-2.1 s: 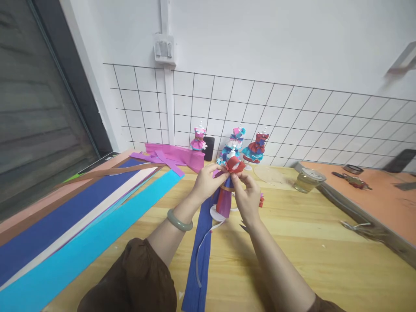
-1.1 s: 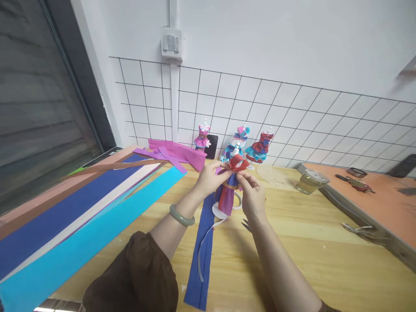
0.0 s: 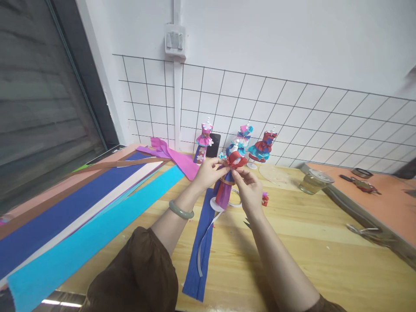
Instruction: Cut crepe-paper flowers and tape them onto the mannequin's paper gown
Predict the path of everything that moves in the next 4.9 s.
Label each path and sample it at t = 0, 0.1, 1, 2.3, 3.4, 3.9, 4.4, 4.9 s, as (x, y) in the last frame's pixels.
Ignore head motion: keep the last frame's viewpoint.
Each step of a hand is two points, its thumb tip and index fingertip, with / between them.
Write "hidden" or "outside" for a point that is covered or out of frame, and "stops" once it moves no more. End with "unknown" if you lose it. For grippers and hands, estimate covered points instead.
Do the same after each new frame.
white tape roll: (235, 198) (235, 198) (235, 198) (235, 198) (235, 198) (235, 198) (236, 200) (245, 212)
right hand: (235, 173)/(235, 171) (235, 172)/(234, 170) (236, 171)/(233, 170) (243, 172)/(239, 171) (235, 169)/(234, 168) (238, 181)/(234, 178) (236, 207)/(237, 211) (241, 220)/(242, 225)

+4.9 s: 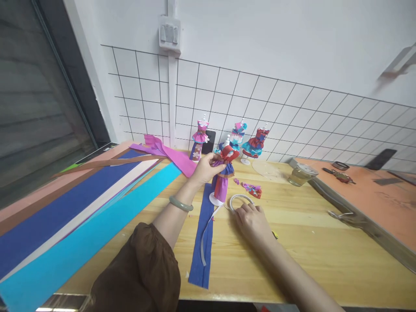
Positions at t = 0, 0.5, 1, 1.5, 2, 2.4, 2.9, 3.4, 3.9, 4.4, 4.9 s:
white tape roll: (241, 205) (255, 219) (309, 224) (308, 225) (312, 228) stops
left hand: (226, 166)/(223, 161) (229, 168)/(226, 162) (229, 168)/(223, 161) (228, 167)/(226, 162) (228, 167)/(226, 163) (227, 168)/(228, 163) (222, 166)/(224, 164) (203, 165)/(204, 164) (187, 198)/(187, 199) (185, 196)/(185, 199) (182, 192)/(181, 196)
right hand: (238, 212)/(239, 217) (252, 231)/(251, 235) (304, 228)/(302, 232) (294, 225)/(293, 225) (252, 201)/(248, 196) (234, 145)/(233, 146) (234, 145)/(230, 150) (256, 174)/(248, 171) (202, 222)/(196, 223) (202, 223)/(197, 228) (204, 222)/(198, 227)

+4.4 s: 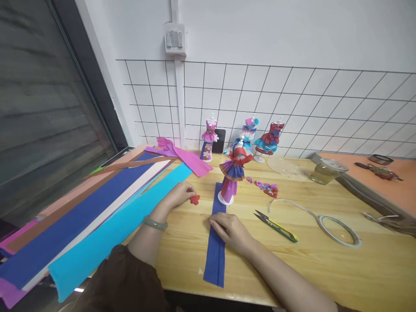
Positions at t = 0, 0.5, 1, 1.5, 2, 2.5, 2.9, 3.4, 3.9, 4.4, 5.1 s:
red paper flower: (195, 199) (192, 196) (194, 193) (194, 192) (194, 193) (194, 194) (195, 190) (193, 193) (205, 195) (211, 205) (222, 224)
red paper flower: hidden hidden hidden hidden hidden hidden hidden (195, 198) (207, 203) (217, 215) (232, 229)
left hand: (196, 194)/(196, 198) (193, 191)/(193, 195) (193, 188)/(194, 191) (194, 187)/(193, 187) (197, 192)/(195, 184) (198, 192)/(197, 183) (198, 188)/(198, 180) (197, 187)/(195, 183) (205, 193)/(208, 186) (211, 199)/(215, 192) (230, 226)/(225, 219)
right hand: (213, 222)/(208, 226) (214, 220)/(209, 225) (215, 220)/(210, 224) (215, 221)/(210, 226) (214, 221)/(210, 227) (214, 222)/(210, 229) (214, 219)/(210, 224) (215, 217)/(211, 220) (216, 209)/(216, 196) (219, 212)/(219, 198) (237, 224)/(227, 212)

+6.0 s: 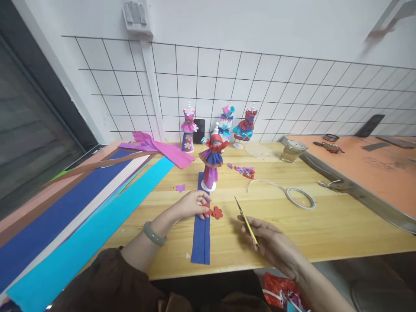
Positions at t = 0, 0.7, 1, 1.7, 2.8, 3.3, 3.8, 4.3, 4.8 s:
yellow and black thread snips: (248, 224) (220, 234) (219, 230) (218, 231) (230, 227) (230, 223) (244, 212) (245, 204) (235, 200)
red paper flower: (207, 211) (209, 210) (207, 210) (207, 210) (199, 208) (205, 211) (205, 213) (204, 204) (207, 196)
left hand: (213, 211)/(211, 202) (214, 213)/(212, 204) (214, 213)/(211, 203) (213, 213)/(212, 204) (207, 202)/(207, 199) (209, 218)/(215, 219) (211, 220)/(215, 222) (209, 200)/(212, 192) (209, 200)/(209, 178)
right hand: (249, 228)/(241, 219) (220, 229)/(215, 239) (218, 224)/(215, 234) (218, 223)/(215, 234) (231, 222)/(223, 231) (232, 219)/(225, 224) (247, 207)/(239, 212) (245, 210)/(247, 205) (208, 197)/(205, 195)

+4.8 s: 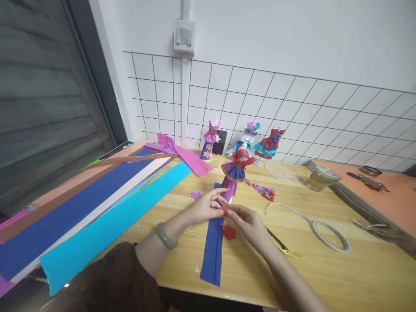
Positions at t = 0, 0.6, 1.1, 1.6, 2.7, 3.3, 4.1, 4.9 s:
red paper flower: (225, 210) (237, 197) (243, 180) (238, 171) (239, 167) (239, 166) (235, 164) (235, 164)
left hand: (227, 214)/(228, 191) (221, 197)/(219, 185) (240, 174)/(236, 158) (240, 175)/(237, 162) (239, 174)/(237, 162) (238, 174)/(237, 162) (236, 170)/(235, 158) (236, 169)/(232, 159)
right hand: (228, 211)/(223, 208) (238, 198)/(237, 196) (245, 182)/(243, 180) (241, 173)/(241, 173) (240, 170)/(246, 167) (240, 166)/(247, 167) (244, 182)/(247, 176) (232, 195)/(231, 180)

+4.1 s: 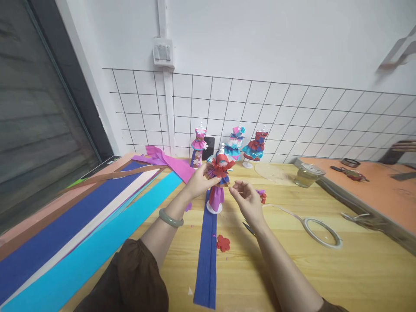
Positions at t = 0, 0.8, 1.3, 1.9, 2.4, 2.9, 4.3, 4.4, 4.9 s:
red paper flower: (220, 172) (220, 172) (220, 172) (212, 261) (216, 249) (226, 222) (222, 227) stops
left hand: (222, 178)/(220, 165) (222, 176)/(218, 166) (228, 181)/(225, 169) (231, 183)/(225, 169) (220, 192)/(218, 165) (212, 199)/(215, 174) (232, 174)/(216, 146) (230, 175)/(214, 147) (218, 173)/(209, 147)
right hand: (232, 188)/(235, 182) (222, 203)/(220, 187) (221, 191)/(221, 189) (221, 257)/(215, 255) (217, 249)/(221, 251) (228, 221)/(228, 209) (225, 226)/(221, 215) (225, 226)/(221, 216) (237, 208)/(237, 197)

